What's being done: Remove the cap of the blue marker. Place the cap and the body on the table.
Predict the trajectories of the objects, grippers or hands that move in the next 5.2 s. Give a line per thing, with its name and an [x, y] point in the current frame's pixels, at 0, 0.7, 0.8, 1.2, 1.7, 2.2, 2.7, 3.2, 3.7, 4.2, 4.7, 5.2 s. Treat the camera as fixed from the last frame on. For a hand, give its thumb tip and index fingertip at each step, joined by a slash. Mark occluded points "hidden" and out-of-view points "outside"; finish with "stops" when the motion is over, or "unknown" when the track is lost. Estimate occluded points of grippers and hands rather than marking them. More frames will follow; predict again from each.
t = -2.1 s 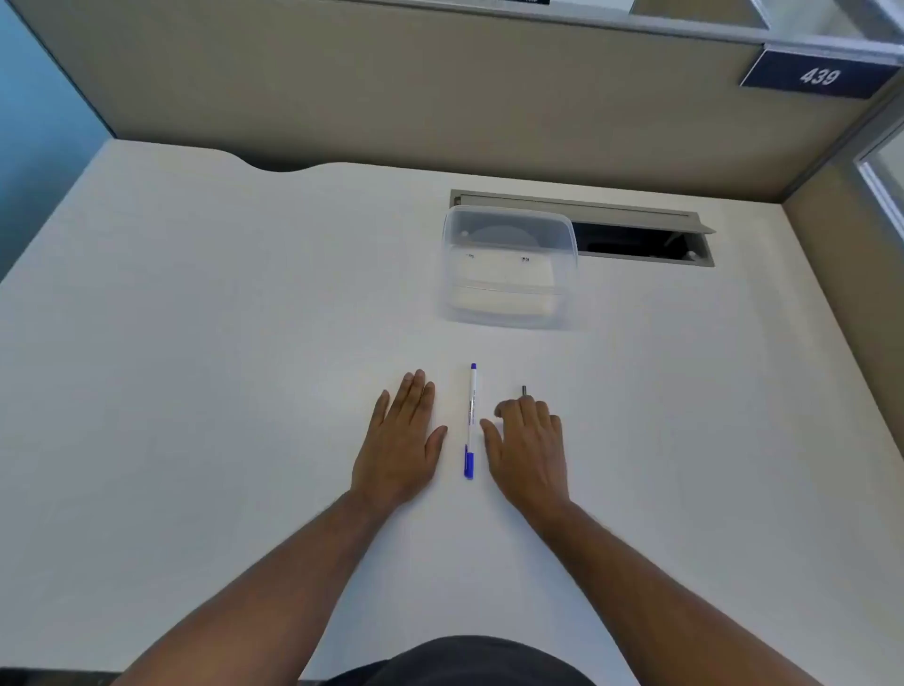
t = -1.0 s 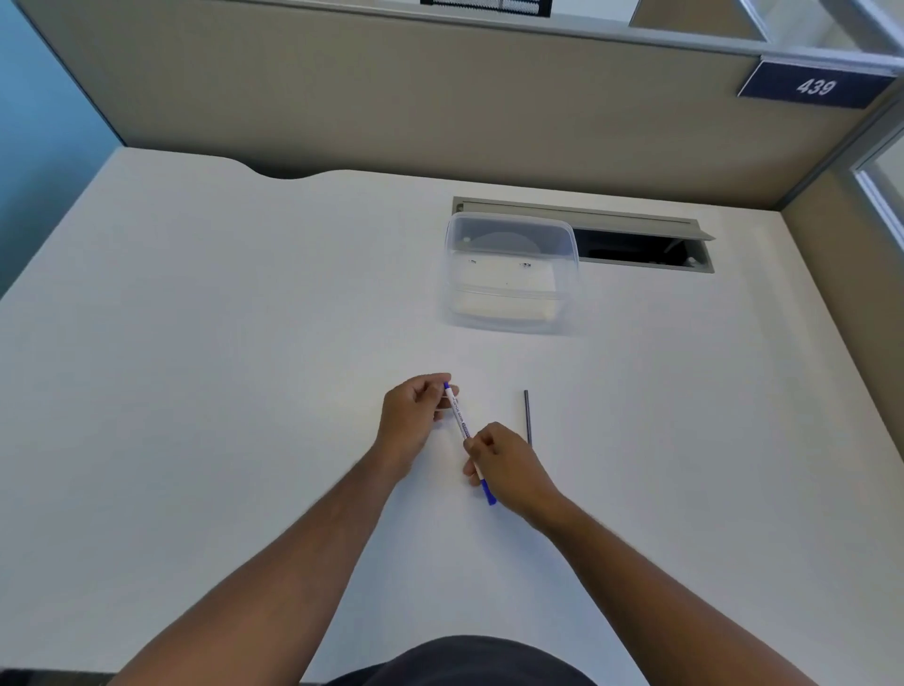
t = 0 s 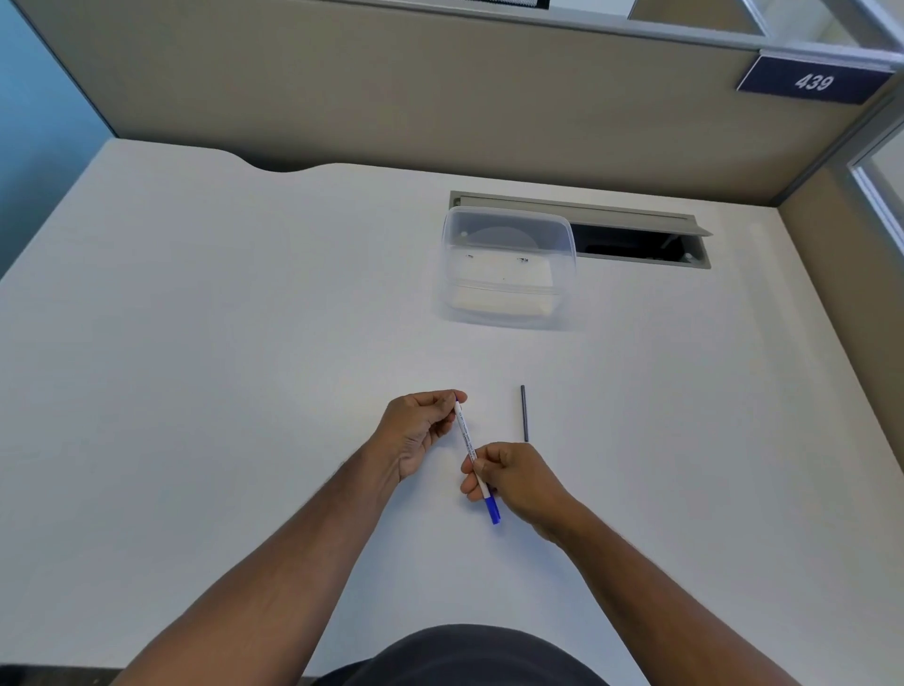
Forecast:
white marker body with blue tip cover: [476, 463] [479, 460] [479, 460] [482, 443] [493, 445] [478, 457] [482, 458] [486, 434] [498, 392] [501, 395] [509, 387] [514, 383]
small blue end cap: [456, 402] [454, 389] [453, 389] [451, 392] [448, 395] [446, 398] [438, 395] stops
left hand: [453, 400]/[464, 400] [456, 390]/[481, 394] [453, 385]/[479, 391] [457, 379]/[468, 396] [461, 385]/[477, 395] [440, 379]/[456, 389] [437, 371]/[449, 374] [440, 386]/[440, 389] [411, 401]/[417, 377] [414, 404]/[406, 370] stops
right hand: [478, 459]/[465, 474] [470, 440]/[464, 455] [468, 437]/[465, 450] [485, 438]/[467, 463] [476, 431]/[486, 461] [467, 448]/[471, 463] [480, 452]/[475, 451] [500, 429]/[470, 421] [492, 403]/[478, 398] [495, 396]/[486, 389] [502, 394]/[486, 393] [504, 388]/[495, 391]

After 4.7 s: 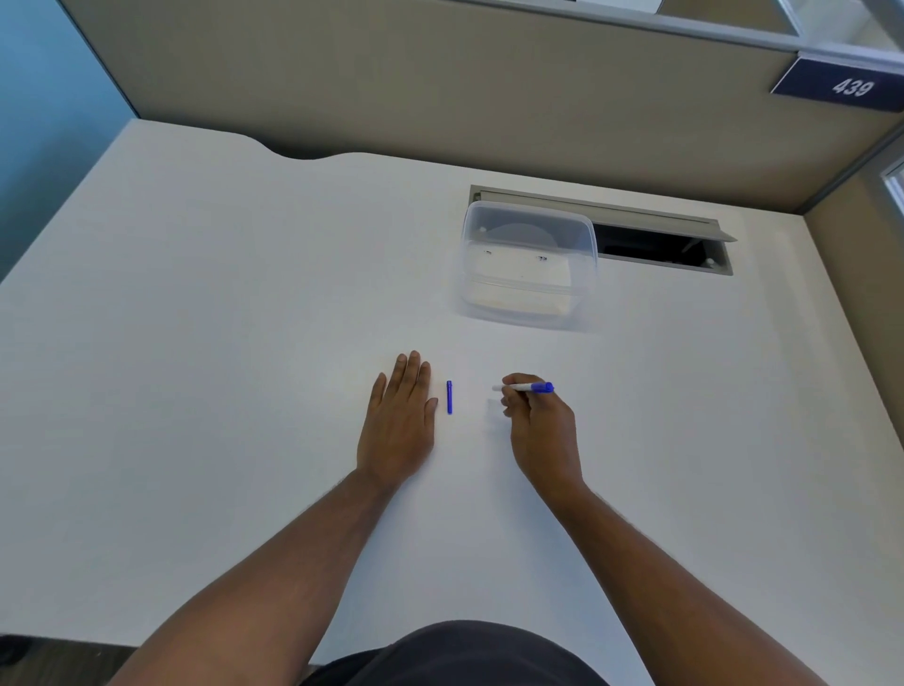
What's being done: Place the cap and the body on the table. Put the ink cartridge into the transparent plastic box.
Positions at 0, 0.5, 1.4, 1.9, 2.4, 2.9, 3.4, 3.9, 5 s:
white marker body with blue tip cover: [524, 388] [531, 385] [478, 427] [471, 403] stops
thin dark ink cartridge: hidden [494, 386] [488, 391] [488, 391] [488, 391] [489, 392] [501, 331] [534, 245] [522, 307]
right hand: [517, 395]/[501, 393] [521, 388]/[511, 392] [501, 448]/[469, 405] [494, 438]/[469, 385] [507, 398]/[503, 387] [509, 406]/[507, 410] [517, 335]/[516, 333] [564, 247]/[549, 246] [549, 323]/[551, 327]

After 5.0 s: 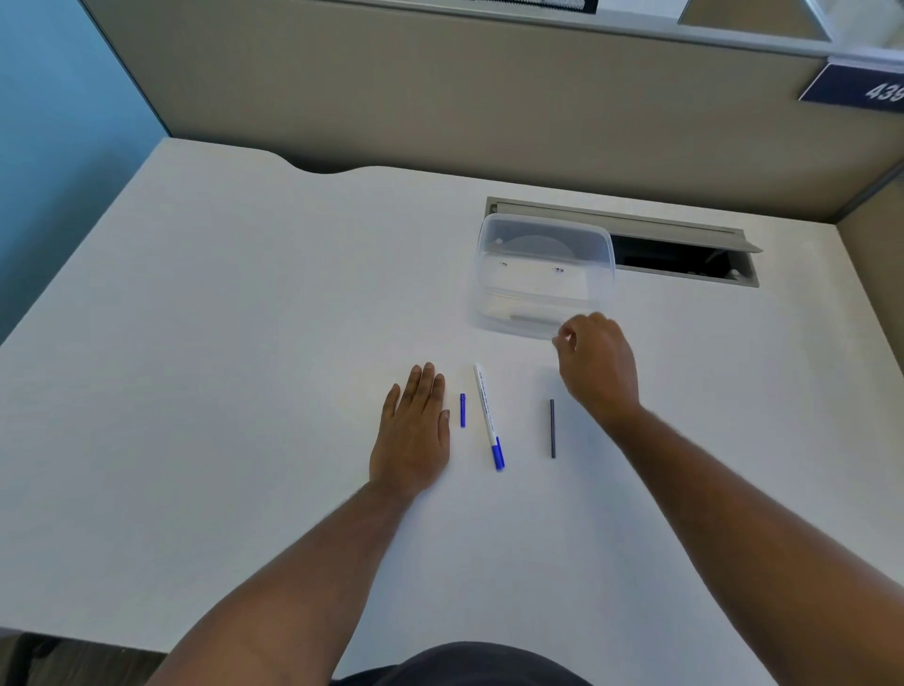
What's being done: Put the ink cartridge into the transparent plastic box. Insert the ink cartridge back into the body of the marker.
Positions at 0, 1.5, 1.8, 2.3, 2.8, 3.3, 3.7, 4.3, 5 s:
white marker body with blue tip cover: [489, 416] [489, 416] [495, 417] [506, 414] [512, 429] [513, 436] [523, 431] [524, 429] [493, 401]
thin dark ink cartridge: [552, 429] [506, 406] [511, 403] [532, 422] [538, 433] [600, 375] [591, 371] [584, 376] hidden
left hand: [438, 412]/[435, 379] [440, 413]/[435, 377] [440, 412]/[435, 376] [482, 394]/[475, 362] [512, 402]/[521, 410] [521, 414]/[529, 412] [530, 427]/[537, 424] [532, 421]/[536, 416] [501, 385]/[507, 376]
right hand: [564, 337]/[566, 341] [488, 423]/[494, 414] [508, 432]/[503, 426] [510, 434]/[513, 427] [511, 440]/[514, 437] [583, 370]/[588, 362] [572, 362]/[608, 338] [559, 377]/[588, 345] [532, 415]/[529, 399]

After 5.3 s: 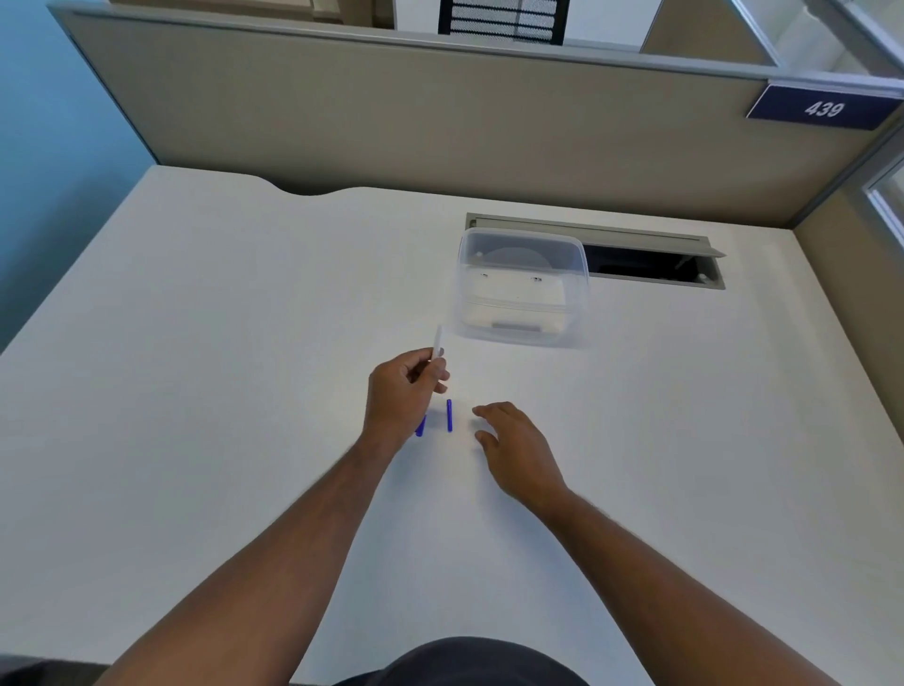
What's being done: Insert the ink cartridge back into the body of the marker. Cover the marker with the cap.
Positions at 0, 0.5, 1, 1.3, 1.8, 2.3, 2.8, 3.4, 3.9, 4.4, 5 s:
white marker body with blue tip cover: [429, 380] [414, 385] [415, 390] [422, 392] [470, 402] [477, 405] [480, 409] [479, 421] [483, 424] [484, 426] [489, 434]
small blue end cap: [449, 414] [449, 414] [447, 415] [472, 390] [506, 336] [506, 349] [508, 358] [505, 375] hidden hidden [520, 384]
left hand: [433, 361]/[440, 357] [418, 362]/[422, 362] [420, 366]/[425, 364] [427, 370]/[432, 368] [474, 393]/[482, 385] [481, 398]/[488, 389] [485, 402]/[492, 395] [486, 409]/[495, 407] [488, 415]/[496, 410] [491, 421]/[499, 422] [502, 413]/[513, 419]
right hand: [482, 430]/[477, 409] [455, 419]/[453, 394] [465, 422]/[452, 417] [488, 396]/[474, 382] [512, 333]/[514, 324] [513, 348]/[513, 336] [513, 355]/[511, 345] [521, 366]/[506, 364] [519, 375]/[509, 383] [518, 376]/[521, 393] [529, 373]/[512, 377]

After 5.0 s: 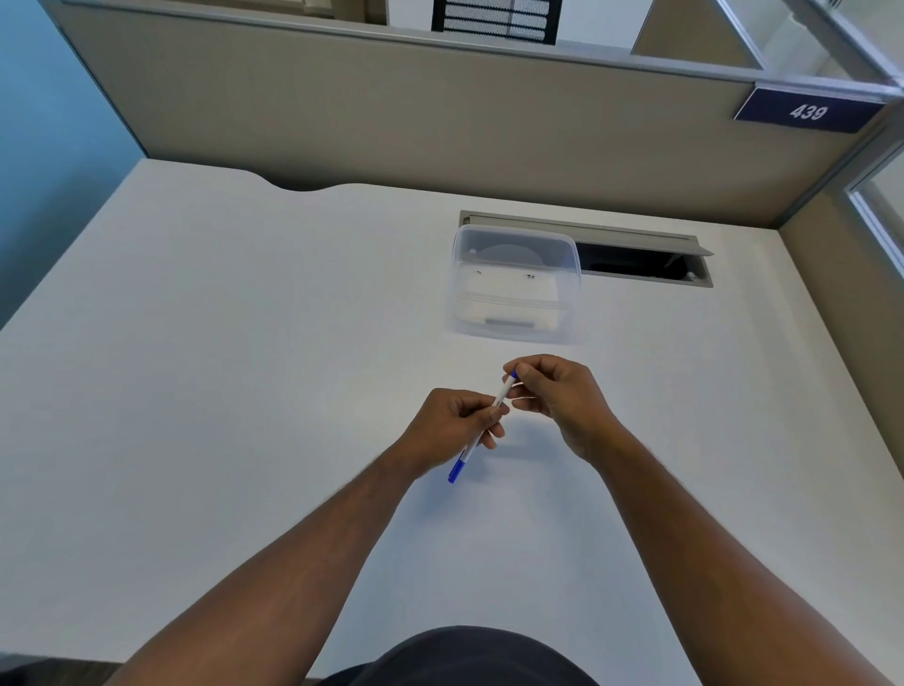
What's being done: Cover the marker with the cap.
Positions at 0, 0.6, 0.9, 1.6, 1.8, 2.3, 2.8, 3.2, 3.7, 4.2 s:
white marker body with blue tip cover: [483, 427] [486, 427] [489, 423] [487, 412] [487, 418] [481, 443] [470, 447] [467, 449] [476, 451] [483, 446]
small blue end cap: [516, 375] [518, 371] [518, 369] [494, 354] [493, 358] [474, 385] [505, 395] [500, 392] [494, 390] [489, 387]
left hand: [496, 407]/[507, 413] [498, 412]/[506, 419] [502, 402]/[507, 408] [489, 391]/[501, 395] [490, 395]/[501, 400] [457, 392]/[461, 384] [491, 409]/[506, 428] [493, 414]/[507, 433] [499, 414]/[512, 430] [484, 406]/[495, 413]
right hand: [523, 368]/[506, 371] [521, 376]/[517, 390] [528, 370]/[512, 370] [482, 426]/[492, 433] [481, 432]/[492, 440] [480, 455]/[487, 461] [516, 391]/[501, 392] [513, 400]/[508, 407] [520, 403]/[512, 409] [480, 453]/[489, 460]

